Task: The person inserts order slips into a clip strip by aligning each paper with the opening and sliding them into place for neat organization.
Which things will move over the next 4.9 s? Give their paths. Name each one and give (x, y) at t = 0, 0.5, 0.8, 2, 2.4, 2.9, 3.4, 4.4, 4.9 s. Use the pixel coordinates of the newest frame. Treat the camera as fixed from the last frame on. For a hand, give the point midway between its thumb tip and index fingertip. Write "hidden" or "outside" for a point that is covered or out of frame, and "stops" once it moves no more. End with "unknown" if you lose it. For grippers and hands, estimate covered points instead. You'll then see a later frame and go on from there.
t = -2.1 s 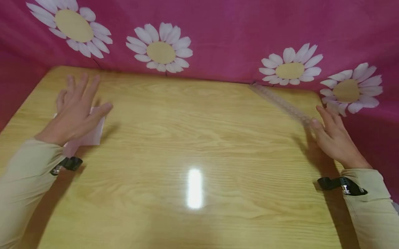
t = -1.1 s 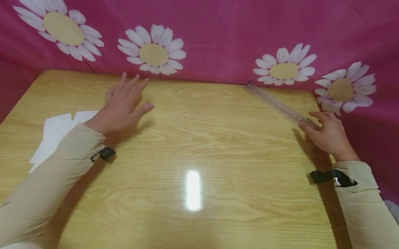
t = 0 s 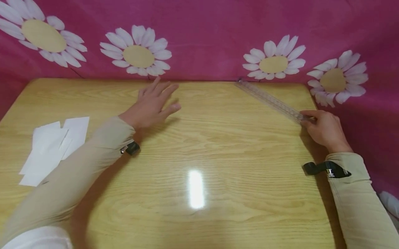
clear plastic clip strip: (276, 102) (274, 103) (272, 105) (263, 112) (260, 113) (259, 114) (250, 115) (228, 115) (218, 115)
left hand: (182, 97) (202, 97) (214, 96) (234, 99) (232, 100) (232, 104) (223, 106) (202, 107) (191, 108)
right hand: (300, 117) (299, 117) (297, 119) (289, 123) (287, 123) (285, 124) (278, 123) (259, 121) (248, 120)

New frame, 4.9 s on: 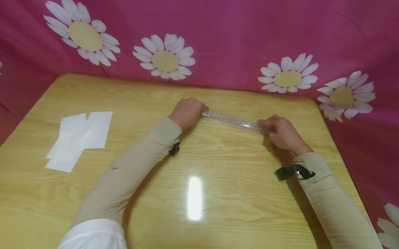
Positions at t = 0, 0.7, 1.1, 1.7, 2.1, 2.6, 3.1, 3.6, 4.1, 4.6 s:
clear plastic clip strip: (232, 120) (219, 120) (211, 120) (197, 120) (188, 119) (186, 118) (183, 117) stops
left hand: (208, 112) (193, 113) (186, 116) (172, 115) (163, 114) (161, 112) (149, 102) (125, 98) (107, 95) (89, 109)
right hand: (260, 127) (249, 124) (241, 123) (228, 121) (220, 120) (218, 119) stops

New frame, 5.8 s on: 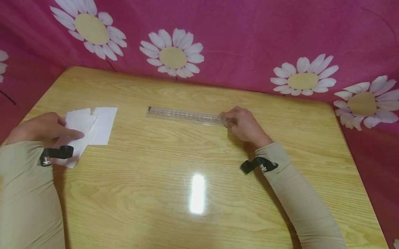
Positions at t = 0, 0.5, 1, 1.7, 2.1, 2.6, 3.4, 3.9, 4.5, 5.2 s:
white paper order slip: (75, 135) (74, 134) (72, 133) (74, 121) (77, 119) (84, 116) (104, 115) (111, 114) (118, 116) (123, 116)

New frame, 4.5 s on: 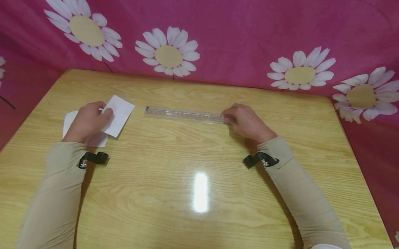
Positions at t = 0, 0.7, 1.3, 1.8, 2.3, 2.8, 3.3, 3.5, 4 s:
white paper order slip: (115, 116) (120, 116) (123, 118) (127, 119) (130, 121) (132, 124) (135, 125) stops
left hand: (116, 110) (120, 108) (125, 111) (128, 114) (131, 114) (133, 123) (135, 118) (136, 121) (135, 122)

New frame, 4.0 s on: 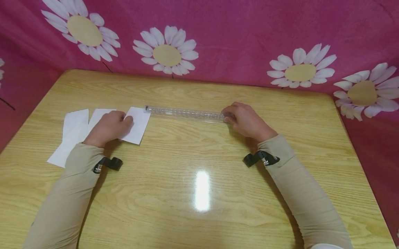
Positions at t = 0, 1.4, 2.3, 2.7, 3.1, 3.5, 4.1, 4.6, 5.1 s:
white paper order slip: (135, 125) (138, 127) (143, 126) (145, 127) (146, 127) (147, 127) (149, 127) (151, 127) (154, 127)
left hand: (135, 122) (137, 124) (146, 126) (149, 125) (149, 124) (151, 125) (152, 125) (154, 126) (157, 127)

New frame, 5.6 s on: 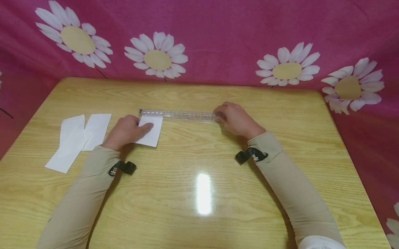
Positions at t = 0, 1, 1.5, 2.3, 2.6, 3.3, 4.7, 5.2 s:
white paper order slip: (150, 129) (154, 130) (155, 130) (156, 131) (157, 131) (160, 131) (164, 131) (168, 132)
left hand: (152, 130) (156, 129) (157, 129) (159, 129) (159, 129) (161, 130) (165, 130) (168, 130)

